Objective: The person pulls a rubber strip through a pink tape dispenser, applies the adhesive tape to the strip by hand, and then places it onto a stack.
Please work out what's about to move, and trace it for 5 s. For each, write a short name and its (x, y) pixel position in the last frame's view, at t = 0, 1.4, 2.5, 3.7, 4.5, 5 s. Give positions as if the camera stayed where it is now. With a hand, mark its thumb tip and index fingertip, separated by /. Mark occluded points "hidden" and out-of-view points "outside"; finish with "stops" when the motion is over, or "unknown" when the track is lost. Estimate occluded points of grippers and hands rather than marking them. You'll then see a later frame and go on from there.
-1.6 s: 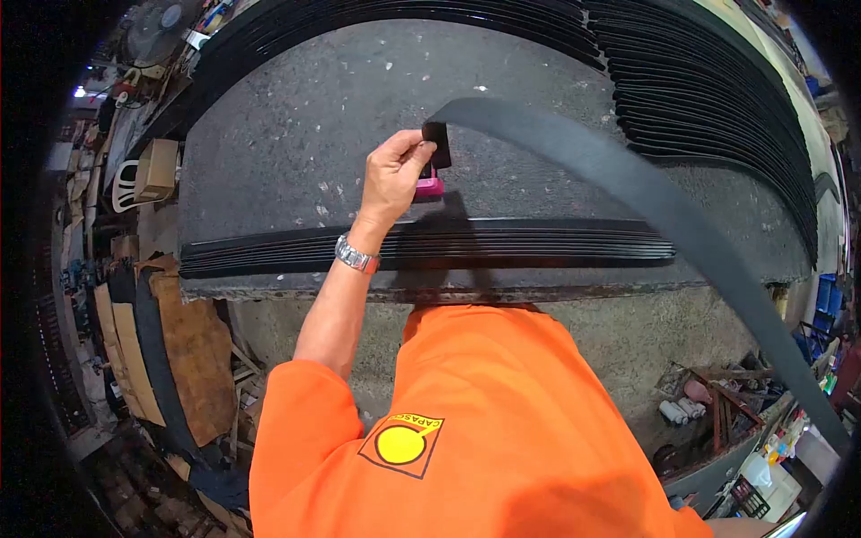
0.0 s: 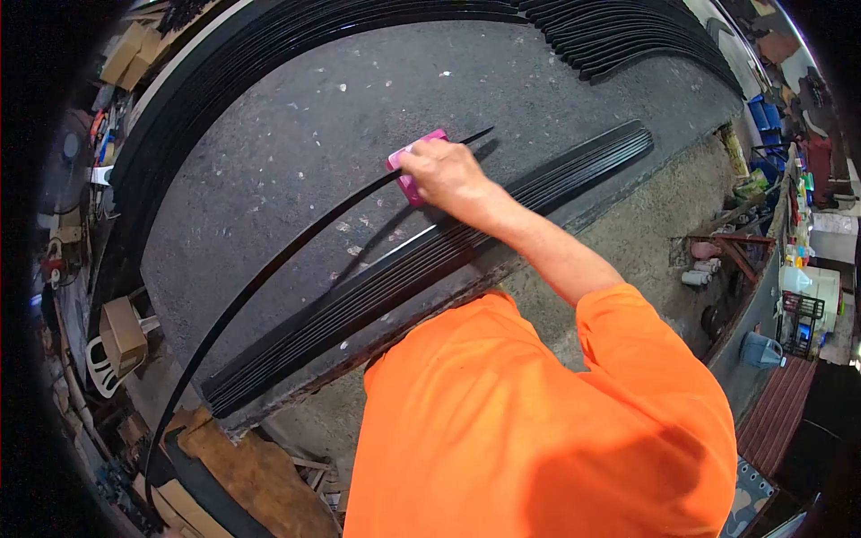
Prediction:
long black rubber strip: (249, 289) (539, 121) (594, 137) (331, 124) stops
left hand: (162, 514)/(170, 524) (324, 238)/(318, 246) (479, 77)/(472, 73) (198, 349)/(201, 345) (265, 298)/(226, 311) (264, 298)/(227, 313)
right hand: (427, 172)/(420, 162) (715, 139)/(717, 131) (804, 245)/(809, 243) (536, 106)/(535, 102) (519, 136)/(530, 117) (518, 134)/(529, 116)

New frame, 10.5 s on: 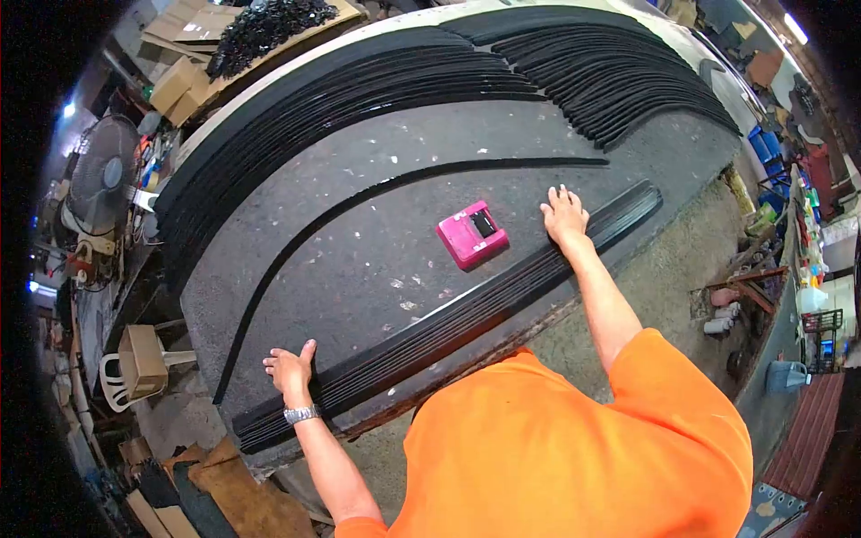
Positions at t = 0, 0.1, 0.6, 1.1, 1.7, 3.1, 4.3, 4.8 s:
long black rubber strip: (374, 190) (374, 190) (374, 190) (374, 190) (459, 159) (334, 205) (394, 189) (433, 183)
left hand: (313, 344)/(269, 352) (313, 344)/(269, 353) (314, 344)/(282, 356) (305, 335)/(275, 350) (542, 164)/(543, 141) (233, 363)/(212, 343) (322, 402)/(307, 387) (326, 387)/(333, 393)

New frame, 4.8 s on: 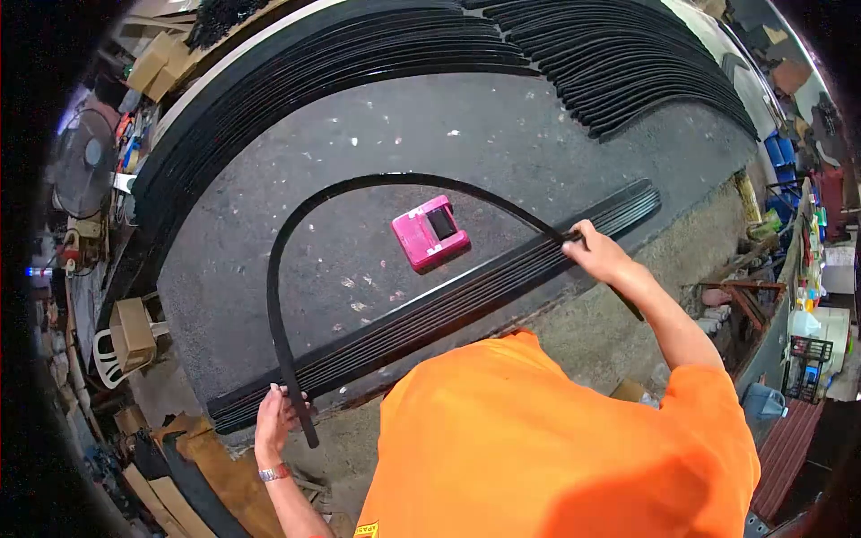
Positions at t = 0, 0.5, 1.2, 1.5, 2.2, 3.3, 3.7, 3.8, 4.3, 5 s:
long black rubber strip: (383, 179) (383, 175) (354, 147) (288, 170) (262, 330) (408, 240) (496, 203) (512, 199) (581, 191) (674, 198)
left hand: (279, 387)/(287, 391) (308, 396)/(316, 384) (245, 374)/(246, 372) (173, 411)/(170, 407) (149, 445)/(146, 446) (218, 361)/(216, 360) (269, 336)/(268, 335) (284, 329)/(284, 327) (371, 269)/(373, 267) (532, 194)/(532, 191)
right hand: (571, 245)/(574, 233) (567, 264)/(556, 261) (571, 176)/(569, 166) (543, 146)/(544, 136) (428, 238)/(420, 230) (612, 164)/(614, 160) (664, 164)/(666, 160) (676, 167)/(678, 164) (732, 199)/(735, 193) (801, 284)/(804, 282)

